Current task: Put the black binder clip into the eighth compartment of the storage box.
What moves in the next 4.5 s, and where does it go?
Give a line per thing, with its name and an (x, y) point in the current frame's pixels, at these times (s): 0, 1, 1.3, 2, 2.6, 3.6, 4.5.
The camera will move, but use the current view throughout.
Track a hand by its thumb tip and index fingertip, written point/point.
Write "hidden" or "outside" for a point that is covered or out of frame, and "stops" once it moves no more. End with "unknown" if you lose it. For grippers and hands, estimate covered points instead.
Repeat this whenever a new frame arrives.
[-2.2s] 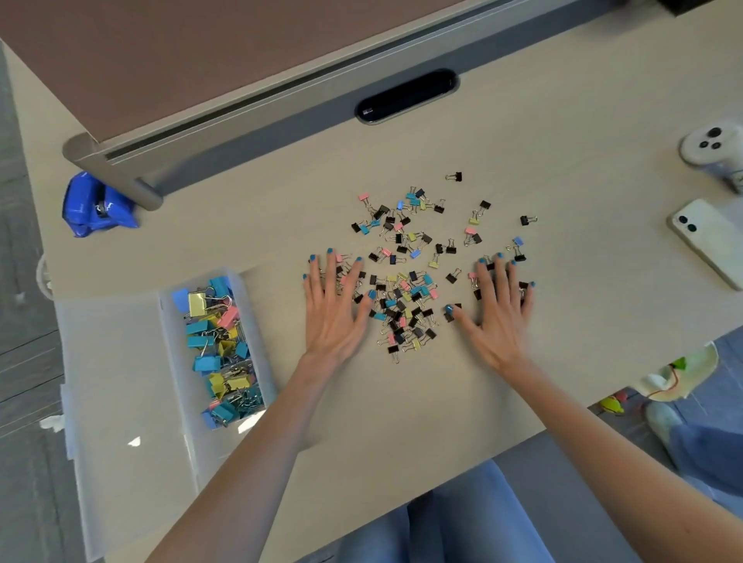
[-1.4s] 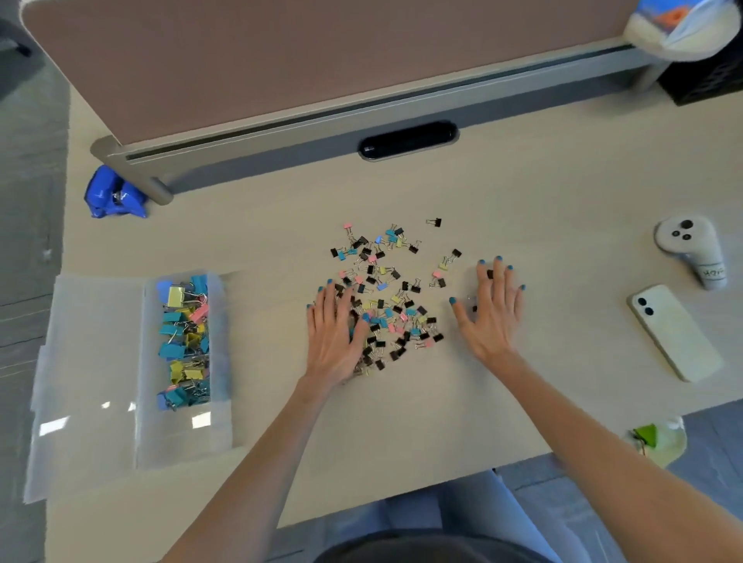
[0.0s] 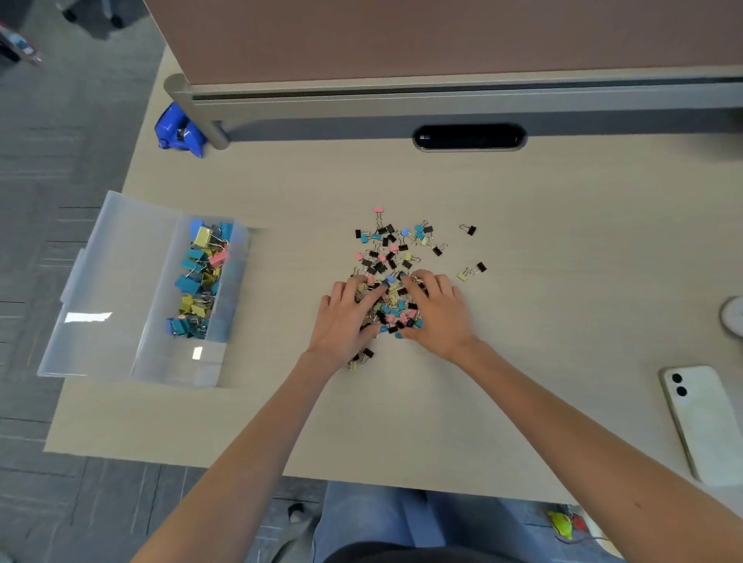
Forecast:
handful of mostly black binder clips: hidden (371, 299) (365, 294) (300, 304) (187, 324) (166, 347) (175, 351)
handful of pink, blue and black binder clips: hidden (406, 298) (413, 294) (353, 300) (221, 323) (181, 351) (179, 354)
left hand: (378, 326)/(380, 285) (376, 306)/(380, 297) (369, 301)/(378, 296) (306, 316)/(308, 308) (171, 345)/(179, 338) (128, 353)/(136, 349) (122, 353)/(131, 347)
right hand: (394, 331)/(404, 274) (417, 307)/(404, 290) (412, 303)/(407, 288) (346, 303)/(342, 287) (204, 328)/(201, 310) (173, 366)/(160, 352) (184, 357)/(168, 353)

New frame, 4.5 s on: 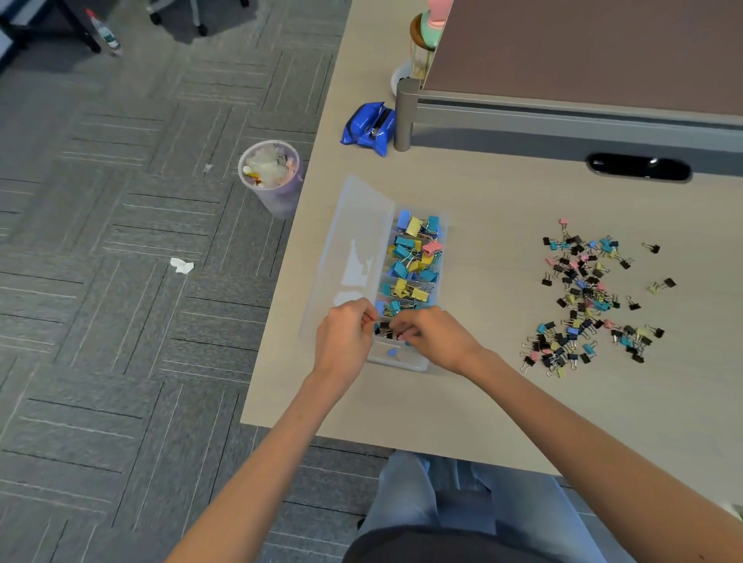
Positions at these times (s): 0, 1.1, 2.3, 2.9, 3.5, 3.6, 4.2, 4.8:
pile of small binder clips: (586, 300) (586, 300) (598, 303) (601, 308) (594, 309) (595, 307) (594, 314) (594, 314)
handful of yellow, teal and black binder clips: hidden hidden hidden hidden (590, 296) (591, 295) (600, 291) (604, 286)
left hand: (365, 324)/(376, 319) (555, 302)/(567, 300) (602, 270)/(621, 240) (602, 323)/(605, 271) (588, 296)/(592, 279) (587, 294)/(595, 280) (588, 288)/(594, 280) (582, 287)/(594, 278)
right hand: (417, 334)/(394, 329) (599, 313)/(591, 305) (621, 292)/(623, 259) (626, 316)/(649, 269) (607, 299)/(610, 277) (609, 298)/(611, 276) (617, 297)/(622, 282) (618, 297)/(629, 280)

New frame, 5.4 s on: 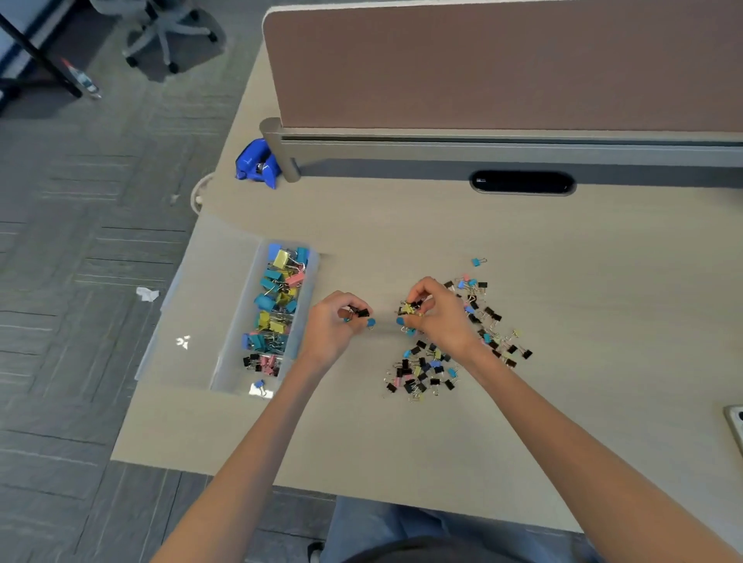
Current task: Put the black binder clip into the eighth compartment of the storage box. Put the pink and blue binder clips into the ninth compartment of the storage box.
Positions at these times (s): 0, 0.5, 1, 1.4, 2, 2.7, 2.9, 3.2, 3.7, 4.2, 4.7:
handful of mostly black binder clips: (353, 313) (260, 349) (252, 375) (249, 382) stops
handful of yellow, teal and black binder clips: (410, 311) (338, 339) (274, 355) (265, 363) (261, 380) (260, 387) stops
left hand: (364, 323)/(369, 314) (261, 359)/(265, 349) (244, 386)/(251, 379) (227, 382)/(238, 368) (221, 377)/(232, 368) (314, 352)/(325, 348) (366, 345)/(377, 341) (411, 336)/(418, 327) (428, 348)/(415, 307) (443, 371)/(427, 302) (435, 338)/(438, 314)
right hand: (402, 320)/(410, 303) (323, 344)/(332, 329) (255, 369)/(261, 351) (252, 377)/(246, 362) (254, 385)/(246, 369) (348, 349)/(343, 339) (407, 342)/(400, 332) (467, 324)/(462, 317) (458, 289)/(466, 255) (452, 352)/(454, 294) (460, 337)/(453, 315)

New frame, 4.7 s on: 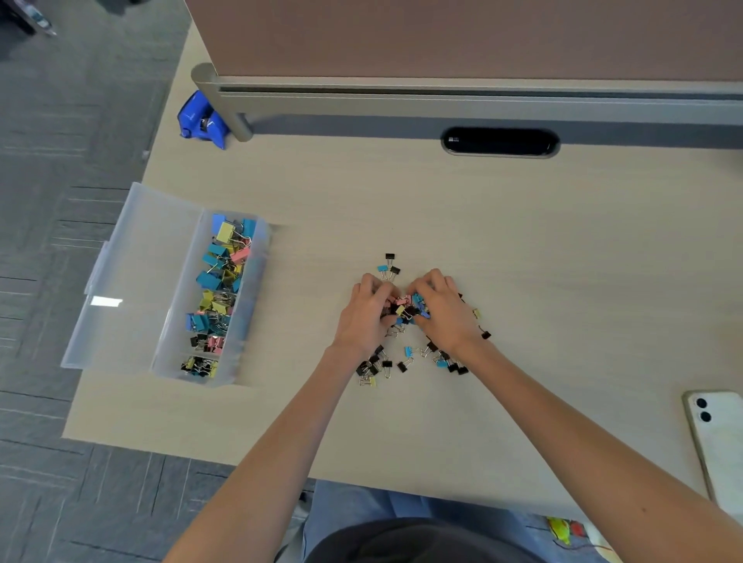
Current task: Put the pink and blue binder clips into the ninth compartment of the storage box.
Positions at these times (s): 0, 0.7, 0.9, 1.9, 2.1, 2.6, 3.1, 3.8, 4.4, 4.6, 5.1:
handful of pink and black binder clips: (391, 308) (384, 301) (379, 301) (232, 346) (195, 353) (188, 354) (194, 353) hidden hidden hidden hidden
handful of blue and black binder clips: (418, 304) (426, 299) (423, 300) (304, 336) (241, 348) (199, 352) (199, 375) hidden hidden hidden hidden
small black binder clip: hidden hidden hidden hidden hidden hidden (239, 372) (265, 364) (189, 361) (202, 359) hidden
left hand: (391, 318)/(396, 293) (381, 311)/(393, 299) (379, 310)/(390, 299) (246, 353)/(241, 342) (200, 362)/(200, 350) (181, 368)/(186, 350) (180, 368)/(184, 356) (186, 368)/(189, 358) (166, 371)/(174, 360) (175, 369)/(182, 358) (293, 335)/(306, 331)
right hand: (417, 317)/(411, 294) (424, 308)/(415, 302) (419, 309)/(413, 303) (295, 343)/(293, 335) (234, 357)/(230, 350) (201, 359)/(189, 353) (236, 339)/(228, 334) (271, 365)/(265, 360) (200, 365)/(187, 359) (220, 357)/(207, 352) (354, 331)/(349, 327)

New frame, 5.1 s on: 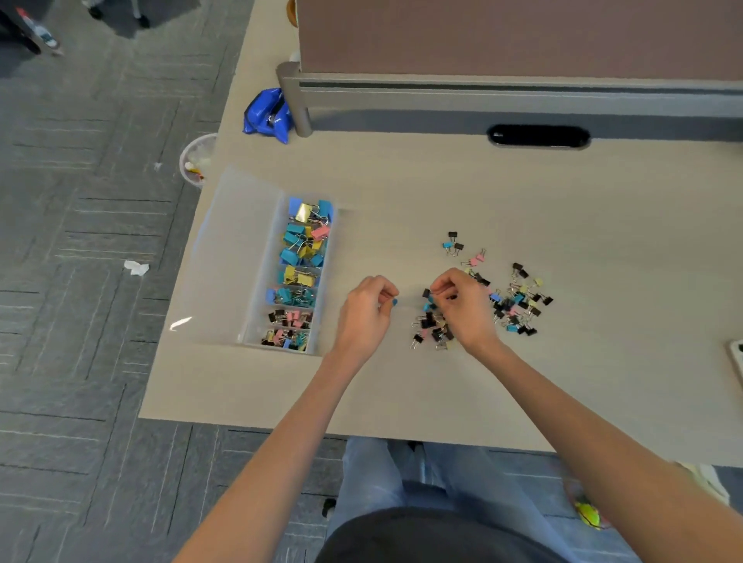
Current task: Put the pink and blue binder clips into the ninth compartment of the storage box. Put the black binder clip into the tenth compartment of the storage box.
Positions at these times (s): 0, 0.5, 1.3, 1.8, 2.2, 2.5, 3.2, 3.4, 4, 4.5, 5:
pile of small binder clips: (488, 300) (472, 305) (481, 291) stops
handful of mostly black binder clips: hidden hidden hidden (461, 283) (460, 282) (454, 277) (362, 294) (310, 304) (266, 322) (286, 322) (286, 322)
handful of yellow, pink and black binder clips: hidden hidden hidden (510, 293) (513, 290) (514, 285) (410, 283) (359, 293) (296, 315) (299, 323) (299, 323)
left hand: (381, 301)/(394, 295) (468, 351)/(449, 291) (474, 302)/(474, 271) (457, 291)/(467, 276) (469, 290)/(467, 276) (467, 287)/(467, 275) (378, 293)/(379, 284) (320, 310)/(323, 302) (250, 333)/(272, 320) (255, 327)/(280, 318) (393, 308)/(408, 304)
right hand: (438, 295)/(434, 290) (513, 298)/(528, 262) (501, 309)/(522, 283) (511, 298)/(508, 286) (508, 295)/(509, 290) (515, 293)/(512, 286) (405, 293)/(404, 286) (353, 306)/(351, 299) (298, 325)/(286, 319) (323, 311)/(307, 309) (436, 296)/(427, 292)

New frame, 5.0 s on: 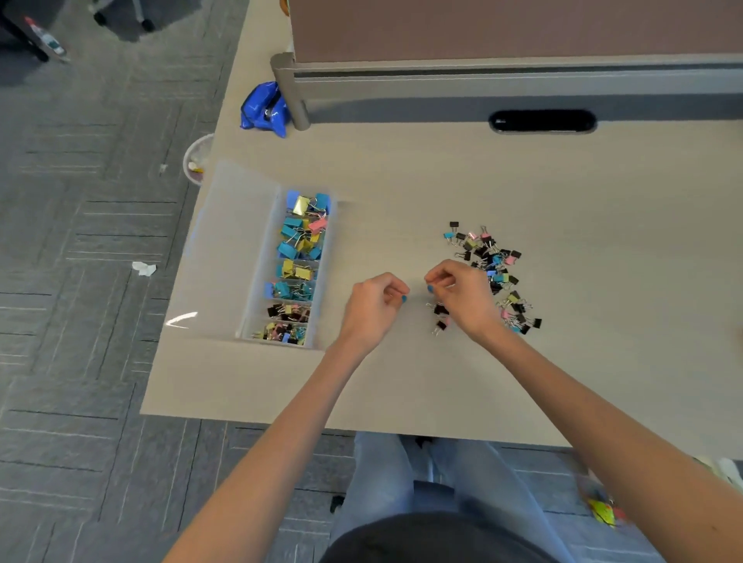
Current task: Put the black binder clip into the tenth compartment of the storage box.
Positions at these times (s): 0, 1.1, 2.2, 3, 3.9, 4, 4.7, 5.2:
pile of small binder clips: (490, 276) (481, 277) (490, 276) (491, 290) (460, 291) stops
large handful of black, yellow and teal binder clips: hidden hidden (473, 269) (464, 275) (391, 264) (382, 266) (271, 319) (229, 342)
large handful of black, blue and pink binder clips: hidden hidden (500, 275) (507, 260) (464, 261) (458, 260) (360, 288) (308, 311)
left hand: (393, 299)/(408, 296) (480, 252)/(485, 233) (483, 279)/(482, 255) (471, 245)/(459, 266) (399, 256)/(407, 251) (389, 256)/(402, 251) (278, 298)/(299, 292) (238, 325)/(255, 321)
right hand: (437, 286)/(427, 282) (478, 309)/(520, 254) (490, 280)/(502, 266) (505, 246)/(510, 261) (453, 247)/(449, 246) (448, 243)/(440, 243) (347, 272)/(326, 278) (296, 302)/(280, 305)

